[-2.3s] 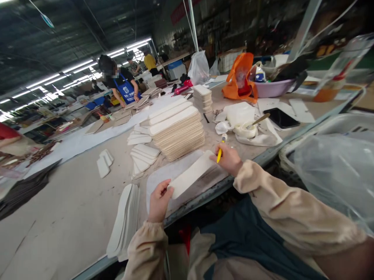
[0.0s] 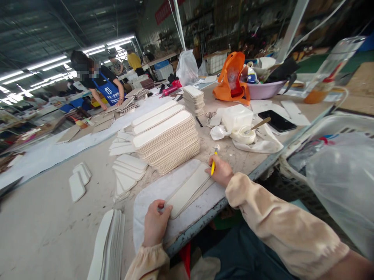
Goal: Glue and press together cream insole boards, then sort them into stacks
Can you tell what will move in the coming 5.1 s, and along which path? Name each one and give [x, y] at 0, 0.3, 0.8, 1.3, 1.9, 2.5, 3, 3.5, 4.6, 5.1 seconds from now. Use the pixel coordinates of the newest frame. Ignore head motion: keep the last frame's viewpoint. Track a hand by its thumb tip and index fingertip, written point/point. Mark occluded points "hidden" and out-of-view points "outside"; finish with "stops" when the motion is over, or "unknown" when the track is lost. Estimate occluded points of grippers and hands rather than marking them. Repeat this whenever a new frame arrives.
yellow-handled glue brush: [214, 163] [217, 159] [231, 150] [237, 151] [234, 149] [232, 150] [232, 150] [222, 157] [218, 170] [221, 130]
thin off-white insole strip: [188, 190] [188, 187] [206, 188] [220, 190] [221, 187] [220, 190] [218, 192] [202, 195] [201, 202] [178, 164]
cream rounded insole board: [191, 194] [189, 188] [207, 189] [222, 192] [221, 189] [221, 192] [218, 193] [203, 196] [201, 202] [179, 166]
left hand: [169, 206]/[164, 204] [177, 195]/[168, 182] [201, 186]/[198, 193] [215, 188]/[214, 196] [224, 222]/[220, 213] [219, 221]/[218, 214] [215, 220]/[214, 216] [190, 213]/[188, 214] [190, 216]/[188, 219] [146, 178]/[145, 186]
right hand: [208, 170]/[210, 164] [204, 167]/[212, 160] [216, 158]/[226, 150] [222, 155]/[231, 149] [220, 154]/[231, 148] [219, 155]/[229, 149] [220, 155]/[228, 149] [215, 164]/[217, 160] [212, 175]/[212, 170] [206, 136]/[216, 130]

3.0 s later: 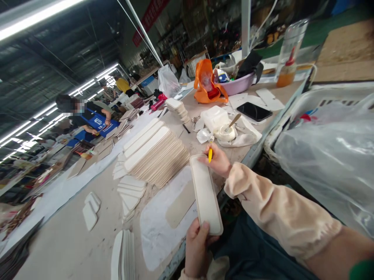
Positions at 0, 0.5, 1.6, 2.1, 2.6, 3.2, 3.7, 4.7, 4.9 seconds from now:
yellow-handled glue brush: [210, 153] [207, 160] [207, 173] [194, 139] [163, 115] [202, 160] [184, 195] [204, 172] [191, 190]
thin off-white insole strip: [206, 194] [196, 200] [197, 206] [163, 178] [144, 145] [144, 150] stops
cream rounded insole board: [206, 196] [197, 201] [197, 207] [163, 179] [145, 147] [144, 151] stops
left hand: [208, 222]/[209, 217] [186, 220]/[187, 221] [187, 222]/[189, 226] [134, 199]/[136, 205] [123, 161]/[123, 165] [163, 226]/[165, 219] [176, 235]/[177, 227] stops
right hand: [200, 160]/[207, 153] [203, 168]/[203, 164] [203, 179]/[202, 174] [183, 147]/[190, 140] [159, 125]/[160, 118] [195, 157]/[193, 160] [177, 195]/[182, 198] [197, 172]/[202, 174] [184, 190]/[189, 194]

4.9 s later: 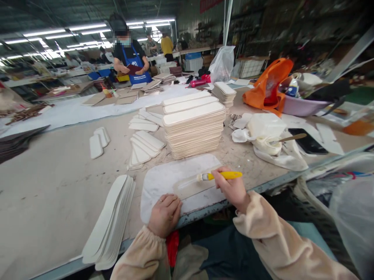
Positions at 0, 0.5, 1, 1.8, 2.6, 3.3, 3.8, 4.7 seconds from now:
yellow-handled glue brush: [221, 176] [218, 177] [224, 184] [221, 175] [244, 178] [220, 189] [205, 199] [206, 188]
right hand: [214, 172]/[214, 178] [212, 173]/[214, 179] [221, 181]/[223, 183] [215, 171]/[215, 178] [235, 175]/[233, 173] [216, 185]/[214, 184] [200, 195]/[196, 194] [201, 185]/[198, 188]

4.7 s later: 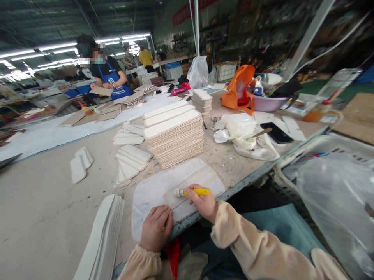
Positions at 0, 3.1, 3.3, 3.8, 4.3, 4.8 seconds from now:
yellow-handled glue brush: [193, 192] hidden [269, 141] stops
thin off-white insole strip: [95, 236] [72, 232] [55, 219] [190, 174] [188, 175] [185, 175]
left hand: [171, 214]/[174, 212] [79, 261]/[80, 255] [78, 244]/[84, 244] [185, 202]/[185, 203] [169, 204]/[169, 209] [168, 200]/[168, 205]

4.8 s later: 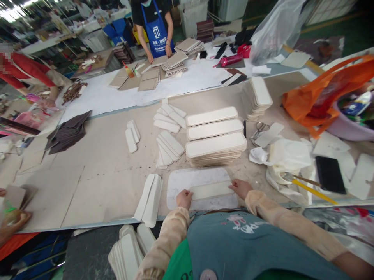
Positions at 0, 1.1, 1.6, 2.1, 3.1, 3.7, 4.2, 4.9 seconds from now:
cream rounded insole board: [211, 192] [211, 192] [211, 192] [211, 192] [211, 192] [211, 192] [211, 192] [218, 194]
thin off-white insole strip: [211, 190] [212, 190] [211, 191] [208, 191] [212, 190] [213, 190] [212, 190] [219, 194]
left hand: [191, 193]/[191, 195] [193, 193]/[189, 192] [192, 193]/[189, 192] [192, 192]/[189, 192] [206, 201]/[203, 191] [206, 211]/[200, 195] [204, 210]/[200, 194] [205, 205]/[212, 204]
right hand: [231, 186]/[233, 188] [233, 187]/[233, 182] [232, 187]/[233, 182] [217, 204]/[210, 190] [230, 202]/[224, 190] [232, 202]/[225, 190] [231, 189]/[222, 177] [231, 195]/[230, 193]

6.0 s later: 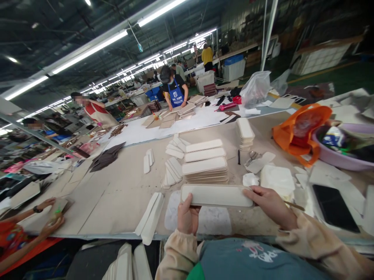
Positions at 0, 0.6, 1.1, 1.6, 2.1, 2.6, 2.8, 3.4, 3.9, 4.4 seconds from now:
cream rounded insole board: [217, 196] [218, 194] [201, 166] [200, 152] [200, 145] stops
thin off-white insole strip: [217, 195] [218, 193] [201, 165] [200, 152] [201, 145] stops
left hand: [191, 193]/[191, 190] [191, 195]/[193, 194] [183, 166]/[179, 163] [182, 152]/[181, 150] [186, 145]/[185, 144] [187, 150]/[186, 144] [199, 159]/[197, 149] [202, 162]/[199, 153] stops
right hand: [243, 190]/[243, 197] [242, 186]/[240, 181] [220, 157]/[223, 154] [217, 144]/[221, 142] [216, 138]/[219, 136] [214, 142]/[217, 133] [206, 152]/[208, 141] [201, 158]/[205, 148] stops

